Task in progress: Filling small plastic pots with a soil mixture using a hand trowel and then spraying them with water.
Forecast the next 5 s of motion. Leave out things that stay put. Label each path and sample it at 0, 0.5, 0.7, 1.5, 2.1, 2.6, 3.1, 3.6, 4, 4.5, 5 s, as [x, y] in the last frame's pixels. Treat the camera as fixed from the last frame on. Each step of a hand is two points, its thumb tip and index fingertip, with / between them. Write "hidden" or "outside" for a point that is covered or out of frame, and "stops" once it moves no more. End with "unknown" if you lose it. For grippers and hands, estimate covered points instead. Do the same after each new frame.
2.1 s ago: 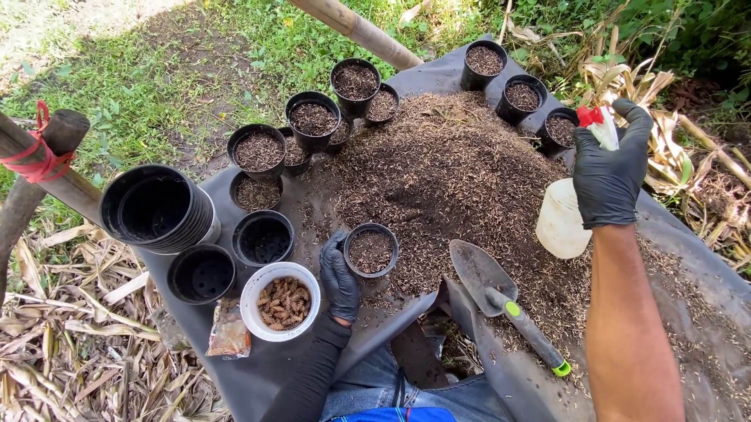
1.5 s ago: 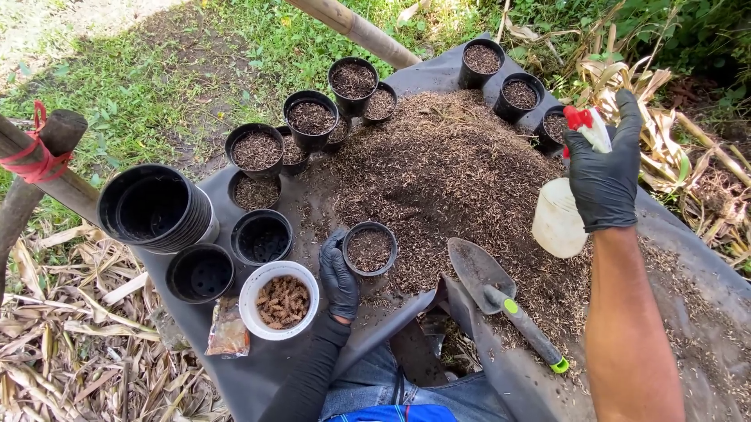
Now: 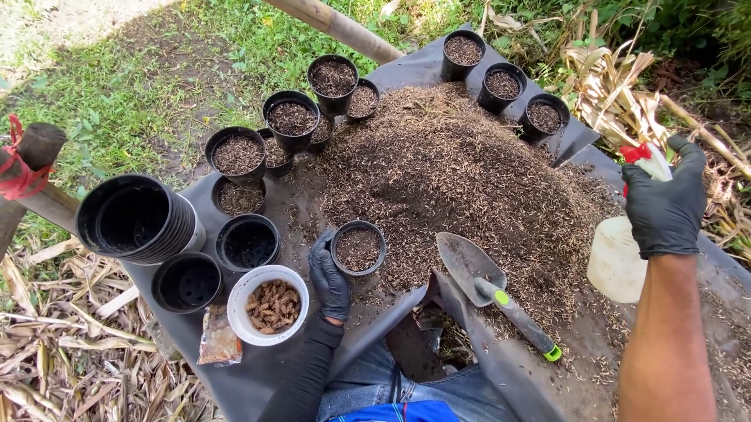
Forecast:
white spray bottle with red nozzle: [625, 234] [628, 237] [619, 230] [586, 233] [505, 242] [459, 243] [469, 259] [510, 250] [556, 308] [577, 303] [562, 277]
right hand: [624, 164]/[675, 134] [626, 166]/[676, 136] [622, 164]/[683, 124] [576, 165]/[610, 126] [481, 204]/[499, 152] [451, 239]/[448, 185] [432, 267]/[442, 194] [477, 252]/[493, 191] [537, 285]/[553, 227] [572, 274]/[622, 221] [561, 238]/[613, 195]

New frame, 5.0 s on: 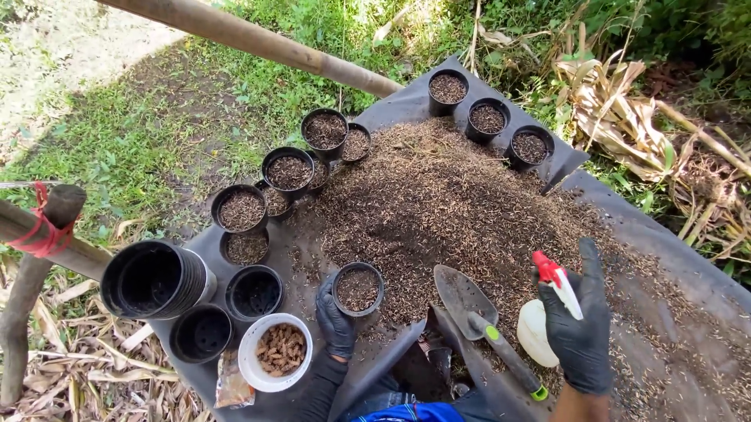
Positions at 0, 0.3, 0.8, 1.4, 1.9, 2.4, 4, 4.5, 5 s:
white spray bottle with red nozzle: [546, 321] [579, 346] [613, 389] [597, 394] [542, 340] [502, 311] hidden [650, 397] [631, 387]
right hand: [542, 283]/[589, 240] [579, 300]/[636, 264] [630, 335]/[673, 306] [594, 348]/[628, 314] [527, 338]/[555, 271] [488, 301]/[505, 251] unknown

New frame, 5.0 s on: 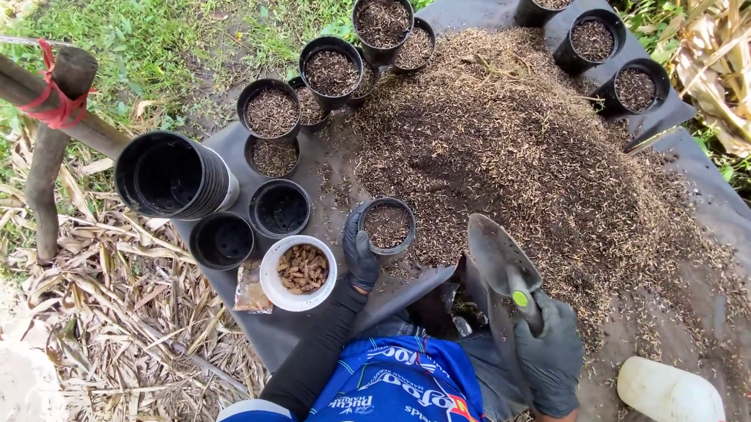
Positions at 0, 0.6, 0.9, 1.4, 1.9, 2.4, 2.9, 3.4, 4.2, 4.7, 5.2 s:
hand trowel with grey and green handle: [514, 281] [473, 241] [484, 251] [474, 268] [474, 260] [451, 241] [454, 243] [499, 261] [532, 280] [523, 275] [523, 275]
small black plastic pot of soil: [386, 226] [386, 226] [386, 226] [386, 226] [386, 226] [386, 226] [386, 226] [386, 226] [389, 225] [413, 235] [575, 226]
left hand: [362, 233]/[368, 206] [361, 233]/[367, 206] [361, 234]/[369, 206] [362, 233]/[371, 206] [361, 234]/[369, 206] [360, 235]/[371, 207] [360, 235]/[369, 206] [366, 236]/[368, 205] [409, 250]/[366, 202] [440, 252]/[401, 206] [583, 265]/[565, 179]
right hand: [518, 318]/[537, 291] [472, 276]/[490, 255] [484, 287]/[503, 259] [474, 300]/[478, 278] [476, 301]/[493, 272] [462, 286]/[464, 256] [459, 282]/[472, 252] [499, 300]/[519, 276] [544, 298]/[560, 281] [464, 293]/[475, 258] [614, 256]/[621, 199]

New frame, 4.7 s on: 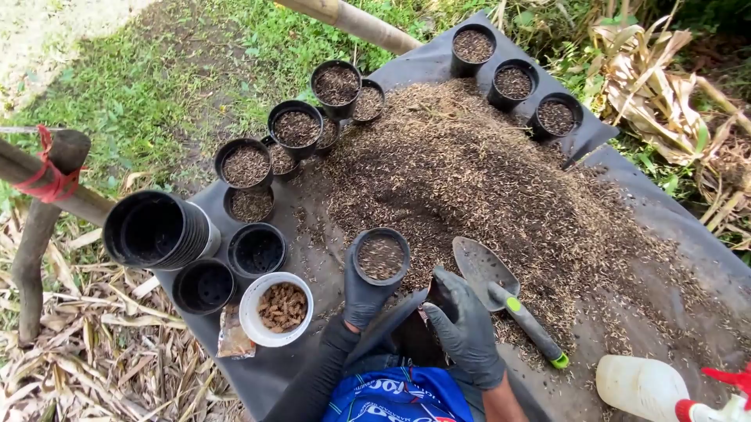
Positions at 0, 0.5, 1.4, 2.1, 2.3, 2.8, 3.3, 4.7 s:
small black plastic pot of soil: [380, 258] [503, 227] [606, 70] [569, 67] [562, 69] [558, 70] [559, 72] [551, 72]
left hand: [407, 271]/[366, 233] [518, 260]/[489, 189] [596, 78]/[592, 51] [538, 73]/[545, 60] [531, 78]/[541, 61] [527, 78]/[536, 60] [533, 78]/[539, 58] [531, 71]/[537, 59]
right hand: [428, 303]/[437, 272] [527, 242]/[536, 200] [658, 72]/[631, 69] [603, 51]/[578, 69] [593, 52]/[568, 73] [594, 61]/[575, 75] [590, 62]/[573, 72] [587, 66]/[584, 68]

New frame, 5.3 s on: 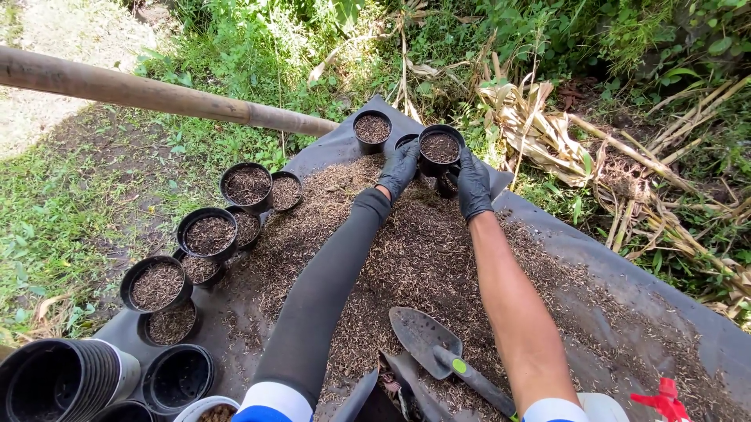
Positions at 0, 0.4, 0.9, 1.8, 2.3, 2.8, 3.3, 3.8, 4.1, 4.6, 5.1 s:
hand trowel with grey and green handle: [447, 359] [447, 359] [447, 359] [447, 359] [458, 362] [484, 320] [485, 316] [479, 348] [468, 393] [442, 358] [435, 316]
left hand: [420, 145]/[418, 141] [426, 146]/[426, 143] [423, 145]/[422, 141] [305, 321]/[305, 301] [308, 355]/[299, 337] [313, 353]/[309, 336] [318, 353]/[315, 335] [316, 353]/[314, 336] [316, 354]/[312, 335] [314, 354]/[312, 335] [316, 353]/[305, 333]
right hand: [464, 143]/[459, 146] [461, 148]/[461, 151] [465, 150]/[463, 152] [468, 355]/[471, 331] [466, 383]/[475, 377] [466, 349]/[473, 347] [461, 334]/[470, 332] [481, 373]/[495, 369] [471, 403]/[480, 377] [445, 366]/[457, 367] [440, 334]/[437, 307]

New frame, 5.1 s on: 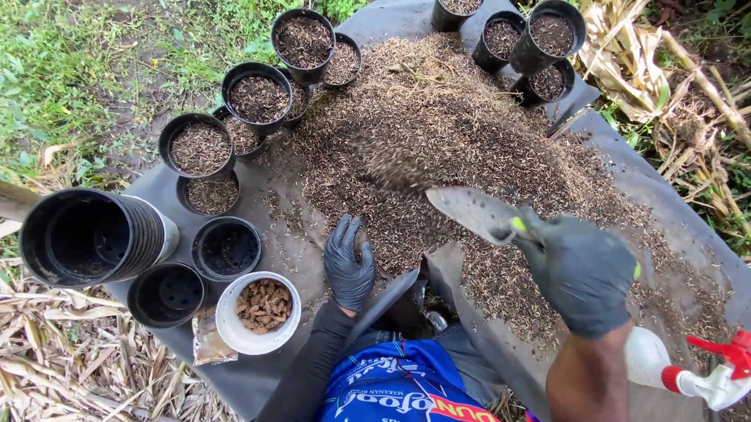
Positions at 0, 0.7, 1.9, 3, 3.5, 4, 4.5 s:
hand trowel with grey and green handle: [507, 224] [483, 224] [502, 170] [527, 209] [469, 212] [521, 228] [498, 218]
right hand: [521, 242]/[520, 215] [497, 238]/[496, 223] [530, 189]/[512, 161] [512, 211]/[487, 209] [452, 218]/[438, 219] [494, 222]/[481, 230] [472, 220]/[458, 218]

